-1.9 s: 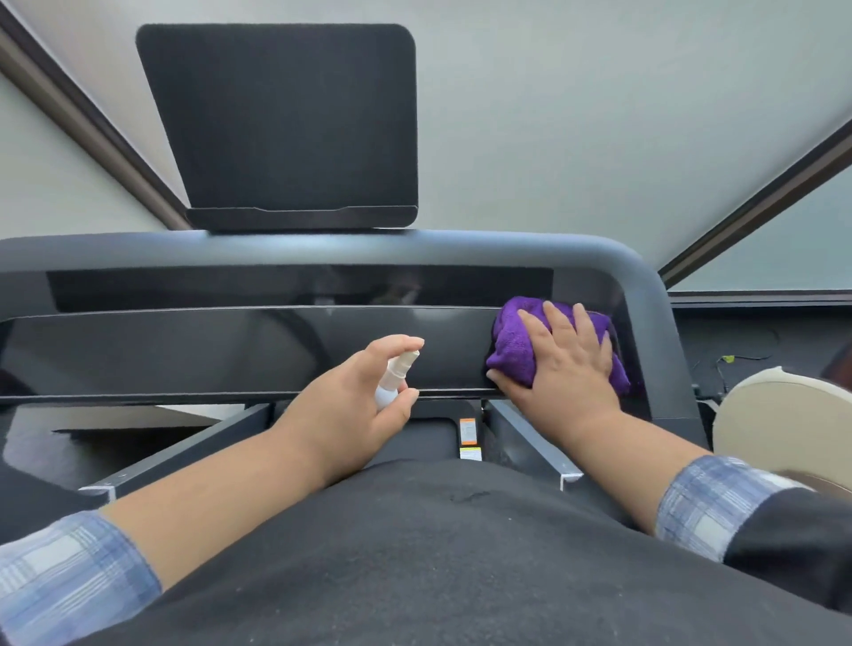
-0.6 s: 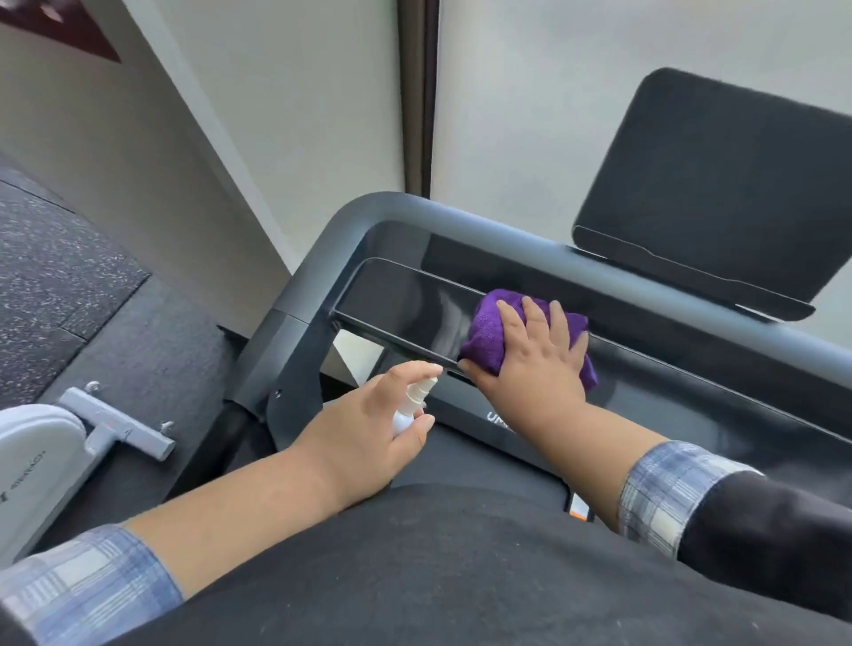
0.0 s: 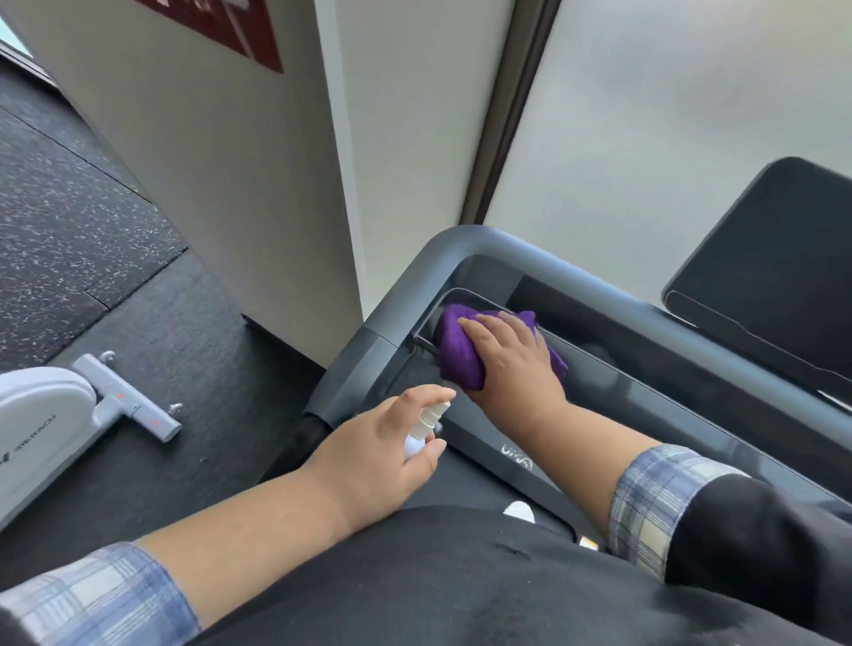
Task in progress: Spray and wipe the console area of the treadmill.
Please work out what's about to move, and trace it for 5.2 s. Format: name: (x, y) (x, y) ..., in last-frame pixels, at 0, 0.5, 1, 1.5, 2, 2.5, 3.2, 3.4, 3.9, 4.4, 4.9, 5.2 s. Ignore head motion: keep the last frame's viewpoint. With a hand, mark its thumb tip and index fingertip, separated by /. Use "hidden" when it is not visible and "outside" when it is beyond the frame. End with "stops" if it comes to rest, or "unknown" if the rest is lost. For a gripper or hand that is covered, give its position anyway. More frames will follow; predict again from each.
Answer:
small white spray bottle: (421, 429) (434, 400) (393, 415) (364, 433) (354, 433) (369, 420) (351, 427) (350, 429) (356, 407) (315, 409) (339, 363) (362, 334)
purple cleaning cloth: (482, 346) (547, 245) (463, 238) (340, 359) (446, 244) (407, 287) (332, 362) (399, 291) (521, 246) (366, 352) (455, 290) (465, 368)
left hand: (440, 443)/(447, 390) (454, 414)/(457, 360) (419, 424)/(407, 372) (394, 434)/(376, 383) (383, 433)/(367, 382) (399, 422)/(382, 366) (382, 427)/(370, 376) (379, 431)/(362, 378) (380, 414)/(366, 363) (341, 410)/(316, 366) (349, 368)/(345, 329) (366, 342)/(363, 314)
right hand: (454, 384)/(466, 320) (512, 286)/(544, 218) (452, 266)/(439, 223) (348, 406)/(312, 366) (438, 279)/(424, 239) (417, 336)/(385, 287) (334, 424)/(300, 391) (395, 330)/(372, 285) (508, 264)/(519, 227) (389, 416)/(328, 367) (460, 324)/(447, 267) (469, 404)/(452, 344)

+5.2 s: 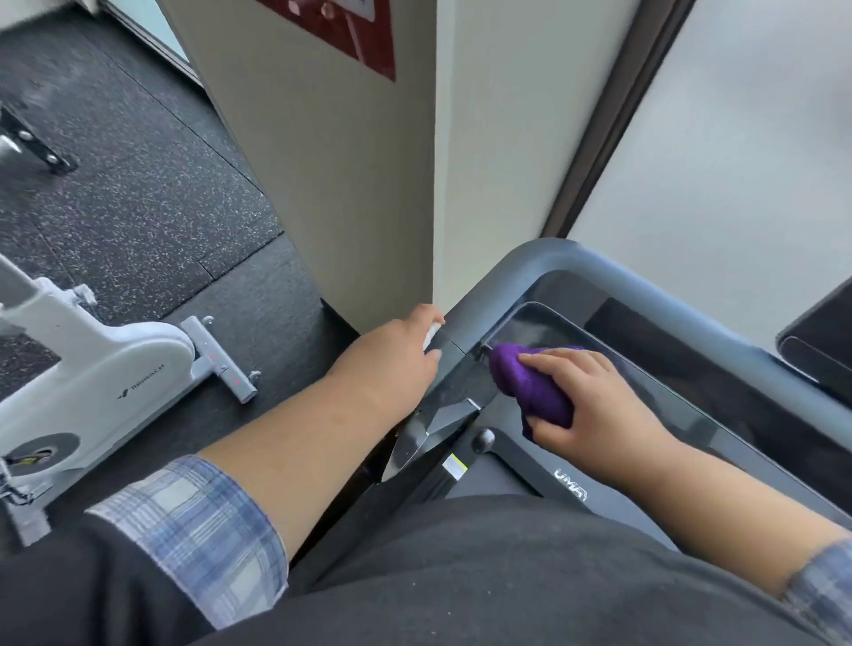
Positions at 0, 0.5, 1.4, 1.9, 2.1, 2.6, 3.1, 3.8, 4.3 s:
small white spray bottle: (431, 336) (527, 254) (523, 349) (464, 437) (462, 445) (457, 455) (449, 449) (451, 416) (438, 429)
purple cleaning cloth: (531, 386) (588, 400) (610, 270) (481, 294) (401, 372) (449, 323) (384, 385) (412, 351) (513, 270)
left hand: (435, 344)/(435, 316) (529, 268)/(524, 238) (550, 360)/(539, 315) (491, 439)/(469, 391) (494, 446)/(470, 394) (479, 452)/(461, 400) (470, 448)/(463, 391) (473, 418)/(471, 366) (462, 437)/(464, 384)
right hand: (529, 424)/(521, 359) (584, 443)/(572, 373) (591, 297)/(607, 233) (490, 350)/(445, 282) (403, 423)/(357, 371) (426, 363)/(422, 322) (388, 407)/(354, 402) (408, 395)/(391, 360) (478, 285)/(494, 262)

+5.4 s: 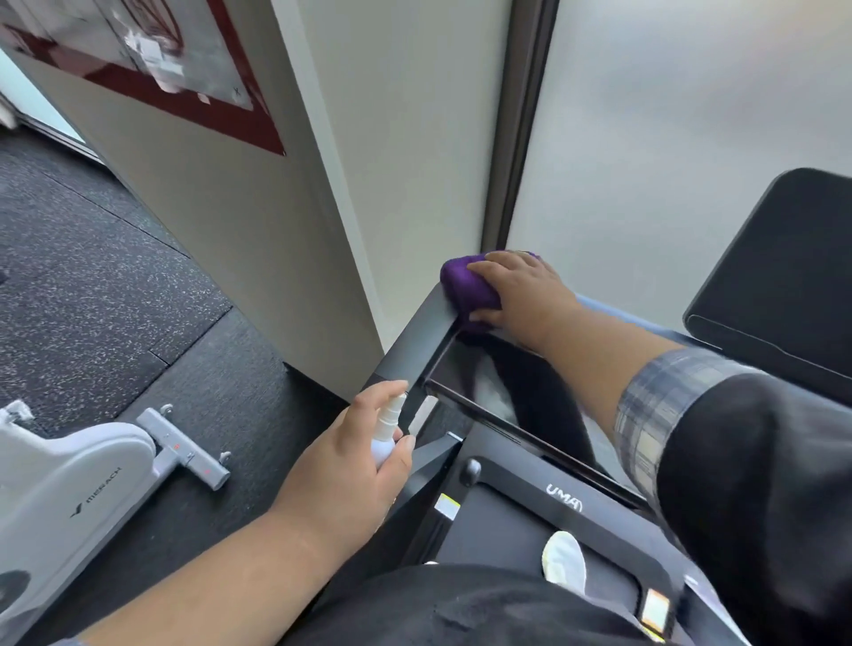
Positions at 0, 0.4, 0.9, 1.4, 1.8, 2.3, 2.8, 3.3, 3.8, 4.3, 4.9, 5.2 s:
small white spray bottle: (386, 429) (397, 433) (514, 446) (743, 473) outside (819, 455) (646, 387) (571, 375) (825, 444) outside outside (772, 387)
purple cleaning cloth: (475, 286) (418, 352) (606, 383) outside outside outside (711, 375) (554, 309) (795, 401) outside outside outside
left hand: (409, 446)/(407, 392) (418, 450)/(418, 392) (534, 473)/(553, 412) (741, 501)/(810, 458) outside (825, 479)/outside (656, 412)/(687, 358) (588, 395)/(612, 348) (836, 483)/outside outside outside (777, 398)/(793, 357)
right hand: (471, 315)/(471, 263) (423, 400)/(406, 351) (590, 401)/(600, 354) outside outside outside (651, 391)/(681, 349) (509, 340)/(524, 290) (748, 431)/(748, 386) outside outside outside

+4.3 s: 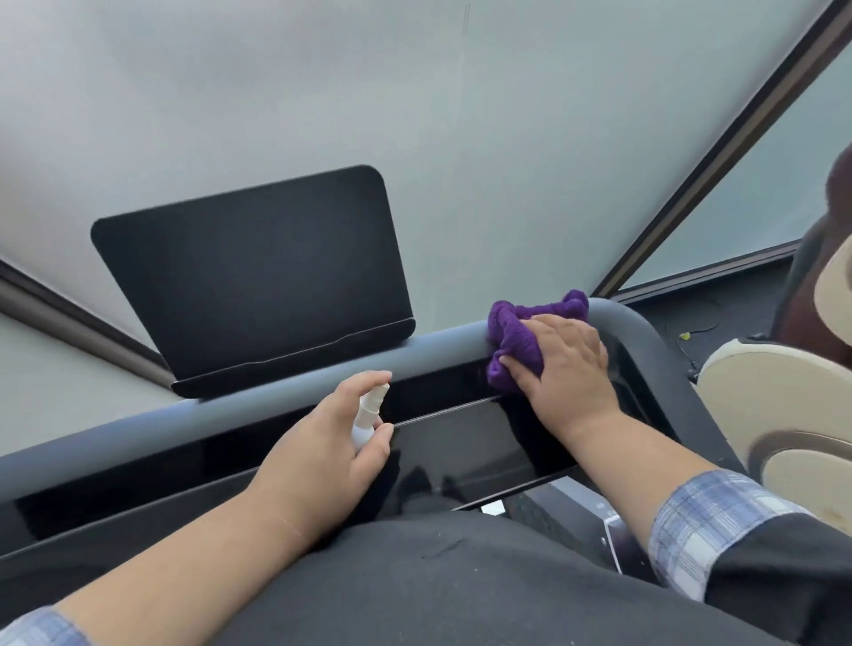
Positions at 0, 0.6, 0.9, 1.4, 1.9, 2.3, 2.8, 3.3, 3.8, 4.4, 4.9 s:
small white spray bottle: (367, 416) (361, 374) (240, 420) (104, 448) (155, 538) outside outside outside (123, 511) (378, 447) (547, 434)
purple cleaning cloth: (527, 340) (450, 438) (388, 457) (320, 486) (394, 395) (178, 460) (52, 476) (16, 479) (232, 430) (473, 368) (589, 369)
left hand: (387, 434)/(389, 381) (361, 381)/(361, 347) (253, 423)/(238, 383) (120, 453)/(95, 417) (185, 540)/(163, 490) outside outside outside (156, 521)/(139, 471) (396, 467)/(407, 420) (559, 451)/(571, 399)
right hand: (505, 356)/(518, 325) (446, 466)/(440, 420) (381, 489)/(376, 440) (307, 503)/(315, 452) (360, 415)/(380, 359) (119, 507)/(139, 424) (24, 550)/outside outside (206, 478)/(190, 421) (452, 383)/(458, 332) (578, 381)/(586, 330)

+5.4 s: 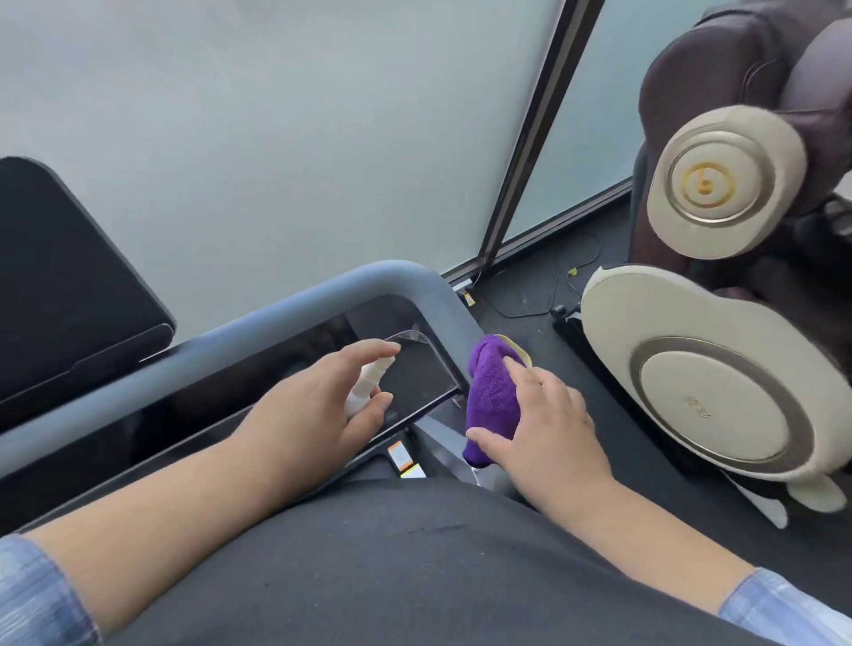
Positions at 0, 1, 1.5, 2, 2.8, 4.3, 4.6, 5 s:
small white spray bottle: (365, 386) (326, 400) (290, 416) (274, 424) (272, 417) (268, 417) (320, 395) (427, 342)
purple cleaning cloth: (494, 394) (443, 342) (332, 317) (392, 303) (401, 311) (348, 321) (426, 330) (551, 417)
left hand: (385, 403)/(388, 348) (350, 413)/(351, 358) (315, 425)/(307, 372) (296, 433)/(291, 378) (300, 433)/(295, 380) (294, 428)/(288, 376) (342, 408)/(344, 358) (435, 353)/(446, 309)
right hand: (470, 428)/(511, 358) (420, 350)/(457, 281) (309, 362)/(282, 284) (374, 311)/(368, 252) (386, 310)/(396, 250) (319, 336)/(308, 270) (413, 329)/(436, 270) (533, 418)/(574, 367)

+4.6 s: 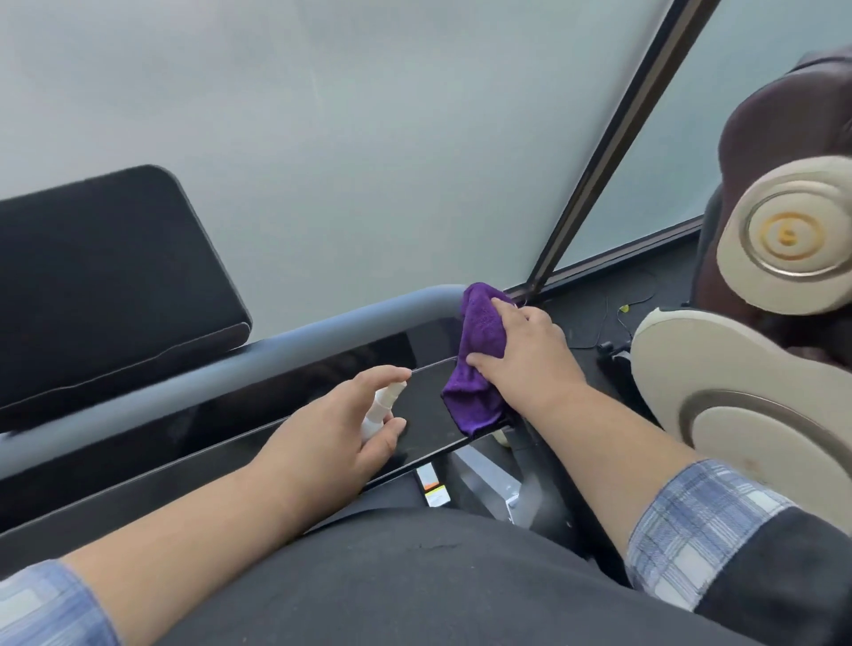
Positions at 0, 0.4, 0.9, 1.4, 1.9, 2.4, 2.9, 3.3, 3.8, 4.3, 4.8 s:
small white spray bottle: (379, 410) (486, 371) hidden hidden hidden (412, 394) (374, 418) (329, 441) (367, 425) (361, 385) (277, 379)
purple cleaning cloth: (481, 357) (609, 467) (578, 457) (507, 384) (481, 366) (538, 427) (462, 335) (372, 337) (401, 333) (486, 375) (342, 338)
left hand: (398, 427)/(406, 377) (492, 382)/(509, 340) (509, 362)/(522, 336) (428, 319)/(435, 288) (328, 333)/(328, 310) (429, 401)/(427, 356) (395, 428)/(394, 373) (352, 451)/(350, 396) (386, 433)/(392, 378) (379, 388)/(373, 337) (298, 387)/(284, 340)
right hand: (469, 355)/(497, 298) (589, 465)/(640, 419) (553, 472)/(593, 410) (487, 402)/(519, 339) (463, 386)/(489, 322) (518, 448)/(561, 375) (440, 335)/(463, 270) (344, 374)/(331, 303) (373, 356)/(368, 289) (469, 370)/(506, 305) (302, 385)/(286, 319)

